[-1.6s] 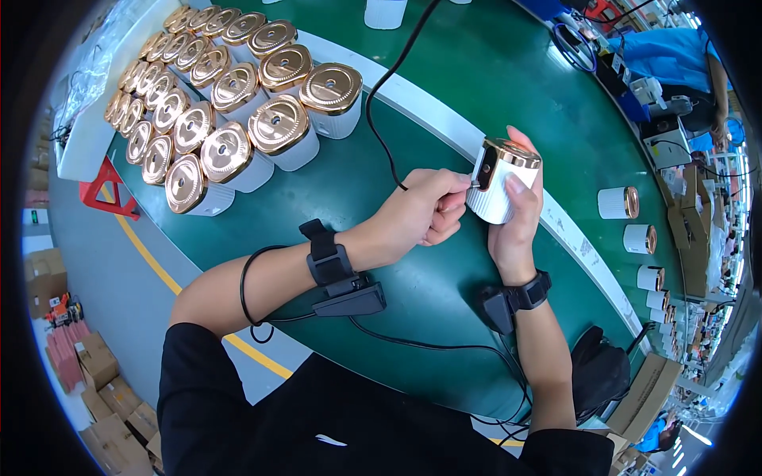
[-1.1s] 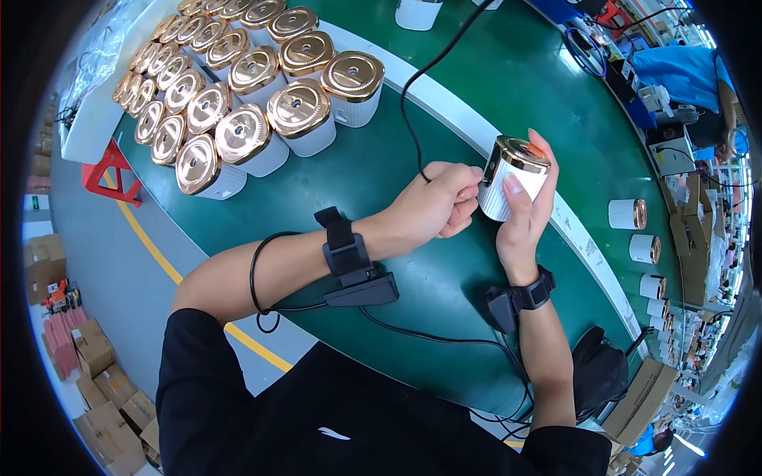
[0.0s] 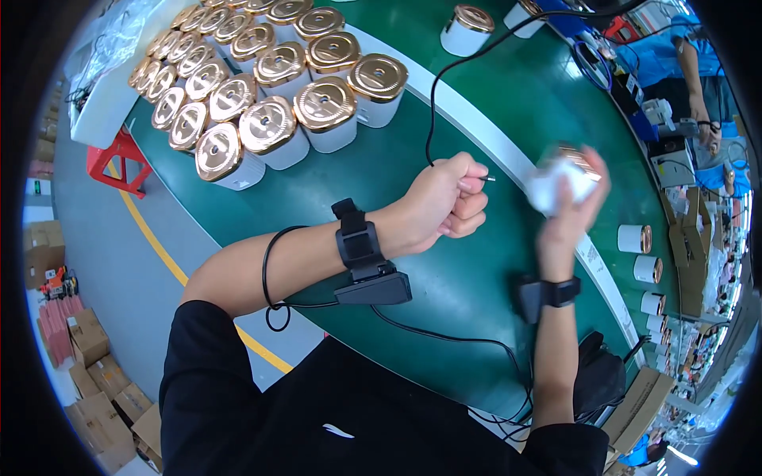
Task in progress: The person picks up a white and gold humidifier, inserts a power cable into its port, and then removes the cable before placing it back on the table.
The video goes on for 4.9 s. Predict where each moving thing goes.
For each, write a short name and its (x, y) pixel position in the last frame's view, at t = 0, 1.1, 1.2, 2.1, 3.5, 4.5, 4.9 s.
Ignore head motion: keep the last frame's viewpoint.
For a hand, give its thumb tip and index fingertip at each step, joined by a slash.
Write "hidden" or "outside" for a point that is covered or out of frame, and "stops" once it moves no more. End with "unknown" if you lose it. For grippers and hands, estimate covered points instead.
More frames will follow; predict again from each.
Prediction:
black power cable: (432, 113) (412, 112) (416, 116) (429, 115) (423, 121) (452, 122) (477, 133)
white and gold humidifier: (562, 181) (645, 272) stops
white and gold humidifier: (467, 31) (526, 160) (531, 162) (531, 177) (633, 249) stops
white and gold humidifier: (524, 17) (524, 17) (524, 17) (524, 17) (522, 165) (520, 183) (538, 209)
left hand: (485, 163)/(449, 186) (490, 153)/(461, 179) (493, 158)/(462, 183) (491, 158)/(466, 185) (493, 167)/(467, 192) (494, 168)/(466, 197) (512, 187)/(482, 218)
right hand: (565, 174)/(588, 152) (515, 154)/(513, 131) (516, 153)/(518, 130) (520, 157)/(528, 128) (535, 161)/(525, 123) (517, 171)/(527, 149) (533, 200)/(563, 172)

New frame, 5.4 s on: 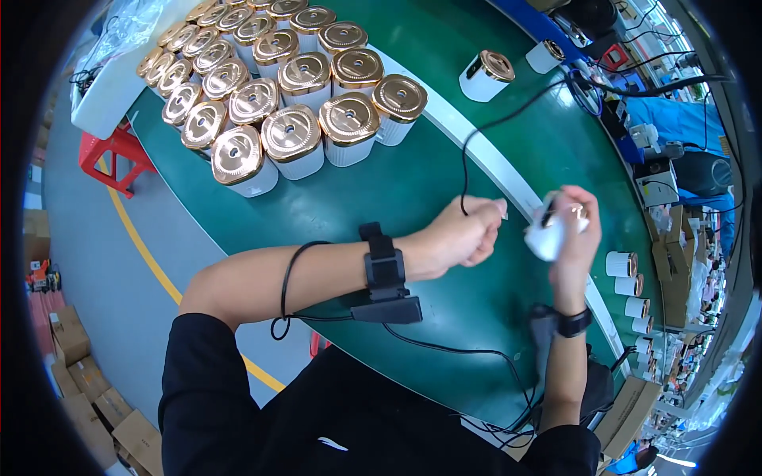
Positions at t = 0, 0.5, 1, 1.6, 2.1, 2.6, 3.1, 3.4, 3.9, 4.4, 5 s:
black power cable: (464, 152) (466, 152) (434, 145) (424, 156) (441, 137) (439, 144) (443, 143) (430, 132) (435, 133) (435, 133) (428, 135)
white and gold humidifier: (554, 226) (630, 272) stops
white and gold humidifier: (486, 75) (486, 75) (521, 183) (523, 196) (553, 189) (616, 240) stops
white and gold humidifier: (544, 56) (544, 56) (544, 56) (544, 56) (544, 56) (544, 56) (562, 151) (561, 197) (557, 210) (549, 217) (550, 216)
left hand: (506, 203)/(485, 232) (510, 203)/(480, 229) (493, 193)/(470, 213) (489, 198)/(468, 217) (481, 189)/(459, 206) (485, 190)/(460, 211) (489, 197)/(462, 219) (496, 191)/(475, 213) (487, 201)/(466, 218) (492, 198)/(471, 223) (493, 195)/(478, 228)
right hand: (557, 205)/(568, 193) (590, 166)/(616, 166) (547, 165)/(525, 139) (514, 191)/(522, 163) (550, 174)/(568, 163) (596, 152)/(614, 154) (573, 152)/(554, 134) (541, 187)/(521, 159) (518, 200)/(521, 167) (521, 195)/(518, 167) (542, 187)/(517, 163)

